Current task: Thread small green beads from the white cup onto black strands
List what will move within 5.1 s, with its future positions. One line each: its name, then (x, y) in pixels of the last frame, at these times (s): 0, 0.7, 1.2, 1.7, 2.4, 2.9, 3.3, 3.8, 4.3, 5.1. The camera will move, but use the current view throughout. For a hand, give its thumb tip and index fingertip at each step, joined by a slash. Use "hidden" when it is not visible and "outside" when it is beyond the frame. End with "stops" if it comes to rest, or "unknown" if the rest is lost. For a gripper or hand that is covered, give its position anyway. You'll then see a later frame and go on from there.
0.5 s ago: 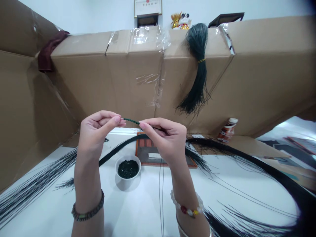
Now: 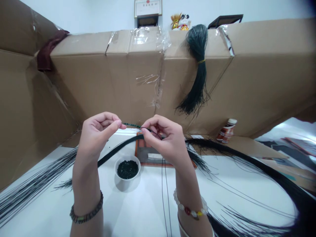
black strand with green beads: (133, 126) (134, 123) (131, 126) (133, 124) (139, 124) (139, 128) (144, 129) (145, 129) (143, 130) (140, 147)
left hand: (122, 120)/(119, 123) (119, 115)/(122, 118) (122, 118)/(121, 120) (125, 117)/(124, 122) (120, 114)/(128, 123) (130, 124)/(129, 131) (136, 125)/(134, 132) (135, 123)/(135, 130) (136, 126)/(134, 132) (140, 148)/(134, 145)
right hand: (142, 129)/(143, 131) (144, 127)/(145, 131) (135, 134)/(138, 135) (136, 125)/(142, 131) (144, 124)/(150, 131) (134, 131)/(137, 122) (132, 131)/(135, 126) (135, 129)/(136, 126) (131, 133)/(136, 126) (136, 153)/(137, 147)

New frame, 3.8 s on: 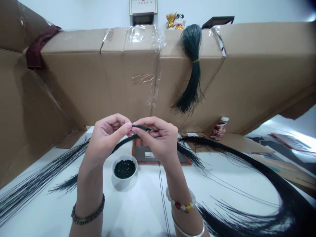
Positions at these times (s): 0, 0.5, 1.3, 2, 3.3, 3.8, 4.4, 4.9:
black strand with green beads: (141, 128) (139, 129) (136, 146) (133, 156) (136, 145) (148, 122) (147, 125) (140, 122)
left hand: (131, 122)/(131, 129) (132, 125)/(130, 131) (136, 147)/(130, 145) (133, 164)/(125, 149) (140, 147)/(129, 140) (143, 123)/(145, 131) (139, 120)/(138, 134) (136, 119)/(137, 130)
right hand: (131, 128)/(132, 125) (127, 132)/(132, 126) (132, 152)/(134, 146) (130, 167)/(133, 152) (128, 154)/(135, 146) (144, 120)/(146, 121) (138, 120)/(141, 123) (139, 120)/(144, 124)

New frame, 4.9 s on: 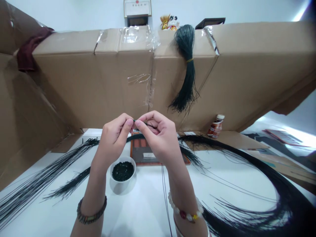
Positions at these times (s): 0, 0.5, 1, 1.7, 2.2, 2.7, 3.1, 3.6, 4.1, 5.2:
black strand with green beads: (135, 122) (138, 123) (142, 127) (146, 119) (149, 112) (144, 114) (140, 116) (140, 123) (142, 124) (135, 124)
left hand: (132, 119)/(133, 130) (135, 121)/(137, 130) (138, 123)/(136, 135) (140, 123)/(142, 116) (152, 121)/(155, 123) (152, 119)/(154, 121) (147, 118)/(145, 125) (141, 122)/(139, 127) (141, 121)/(136, 129) (132, 122)/(131, 125)
right hand: (134, 121)/(139, 125) (137, 123)/(142, 126) (138, 124)/(144, 126) (143, 116)/(148, 123) (152, 111)/(154, 116) (147, 113)/(148, 118) (151, 109)/(149, 112) (145, 120)/(138, 116) (147, 120)/(143, 121) (137, 127)/(135, 120)

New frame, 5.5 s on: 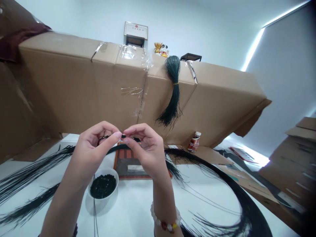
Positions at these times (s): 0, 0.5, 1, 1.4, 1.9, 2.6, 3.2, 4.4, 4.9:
black strand with green beads: (122, 136) (125, 138) (124, 143) (124, 144) (125, 145) (126, 142) (123, 139) (125, 134) (122, 138)
left hand: (119, 132)/(119, 137) (122, 132)/(120, 139) (122, 135)/(125, 143) (121, 141)/(122, 147) (119, 142)/(121, 148) (120, 146)/(123, 147) (116, 142)/(120, 146) (119, 135)/(124, 134) (116, 137)/(120, 138)
right hand: (123, 138)/(124, 134) (126, 137)/(126, 137) (128, 141)/(128, 142) (127, 143)/(128, 143) (128, 141)/(128, 143) (129, 139)/(131, 140) (130, 136)/(125, 140) (128, 132)/(128, 135) (129, 135)/(127, 140)

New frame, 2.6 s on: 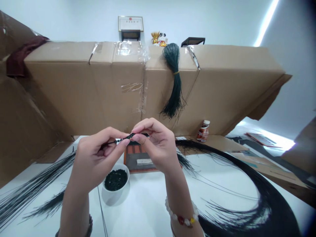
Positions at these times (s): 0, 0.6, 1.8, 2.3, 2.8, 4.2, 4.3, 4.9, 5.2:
black strand with green beads: (129, 136) (126, 135) (128, 129) (125, 133) (120, 133) (126, 128) (128, 129) (131, 132) (131, 133)
left hand: (125, 141)/(127, 142) (121, 137)/(124, 141) (122, 131)/(127, 130) (120, 133)/(123, 134) (118, 131)/(120, 133) (120, 128)/(124, 127) (121, 128)/(126, 128) (121, 136)/(130, 134) (122, 136)/(131, 134)
right hand: (132, 134)/(133, 134) (133, 130)/(128, 135) (130, 127)/(131, 130) (131, 129)/(130, 134) (125, 132)/(125, 134) (131, 126)/(130, 126) (134, 126)/(132, 128) (134, 129)/(134, 143) (134, 127)/(137, 143)

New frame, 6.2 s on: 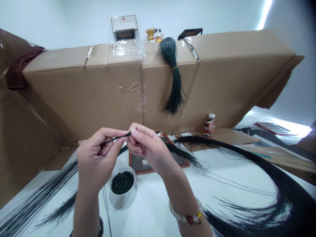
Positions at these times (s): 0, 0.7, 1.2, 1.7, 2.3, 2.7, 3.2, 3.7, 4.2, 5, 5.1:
black strand with green beads: (126, 135) (120, 134) (118, 135) (119, 136) (124, 136) (117, 138) (121, 138) (123, 138) (125, 141) (125, 139) (124, 137)
left hand: (121, 138)/(125, 135) (118, 135)/(116, 132) (112, 130)/(120, 144) (114, 130)/(115, 148) (119, 132)/(122, 148) (114, 131)/(121, 146) (112, 132)/(122, 151) (117, 131)/(121, 149) (121, 133)/(125, 153) (120, 129)/(123, 149) (119, 127)/(123, 148)
right hand: (129, 129)/(138, 142) (126, 128)/(129, 144) (123, 134)/(122, 144) (126, 135)/(123, 146) (128, 127)/(133, 149) (118, 134)/(124, 151) (127, 131)/(128, 152) (127, 132)/(129, 151) (125, 140)/(133, 155) (128, 134)/(133, 150) (127, 132)/(131, 149)

